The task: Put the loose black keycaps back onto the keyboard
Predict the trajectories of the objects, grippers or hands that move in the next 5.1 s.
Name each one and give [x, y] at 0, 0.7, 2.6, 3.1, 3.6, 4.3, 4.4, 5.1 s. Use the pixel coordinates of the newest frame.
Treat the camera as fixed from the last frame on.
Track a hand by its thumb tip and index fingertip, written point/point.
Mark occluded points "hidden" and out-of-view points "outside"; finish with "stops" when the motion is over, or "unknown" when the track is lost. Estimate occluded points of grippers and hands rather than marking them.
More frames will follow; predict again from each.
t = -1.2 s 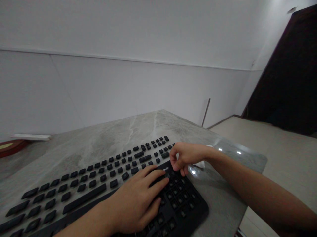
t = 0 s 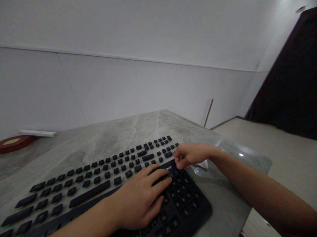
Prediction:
long black keycap prying tool: hidden hidden outside outside [58, 211] [200, 154] [203, 148] [194, 155]
left hand: [160, 198]/[175, 181] [160, 198]/[174, 181] outside outside unknown
right hand: [179, 169]/[181, 169] [178, 169]/[190, 171] [164, 152]/[176, 158] [164, 149]/[176, 156] [165, 146]/[166, 144] [173, 149]/[176, 154] [177, 148]/[182, 155] [182, 165]/[187, 164]

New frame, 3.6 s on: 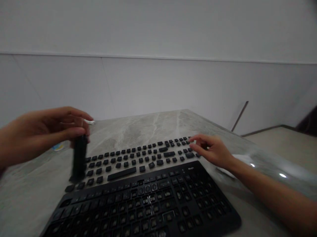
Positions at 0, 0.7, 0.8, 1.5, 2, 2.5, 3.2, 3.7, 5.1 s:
long black keycap prying tool: [104, 180] [233, 160] [237, 155] [222, 161] [222, 160] [225, 173] [238, 204] [237, 197] [241, 226]
right hand: [190, 146]/[190, 145] [201, 151]/[202, 156] [205, 150]/[209, 158] [207, 169]/[212, 168] [210, 168]/[219, 169] [206, 175]/[213, 175] [206, 180]/[213, 180] [205, 177]/[215, 178] [206, 184]/[217, 190]

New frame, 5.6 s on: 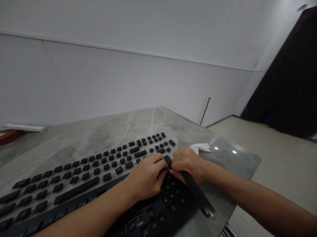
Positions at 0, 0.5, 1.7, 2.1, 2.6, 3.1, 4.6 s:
long black keycap prying tool: [194, 189] [191, 159] [198, 191] [199, 166] [189, 193] [139, 185] [135, 174]
small black keycap: hidden hidden hidden hidden [197, 135] hidden [150, 152]
left hand: [165, 171]/[168, 174] [167, 168]/[170, 170] [161, 165]/[165, 172] [164, 162]/[167, 166] [163, 161]/[167, 172] [150, 153]/[146, 168] [149, 151]/[146, 160]
right hand: [171, 172]/[182, 175] [168, 164]/[182, 170] [171, 170]/[184, 173] [174, 165]/[188, 164] [187, 137]/[181, 129] [187, 130]/[188, 130] [150, 157]/[142, 151]

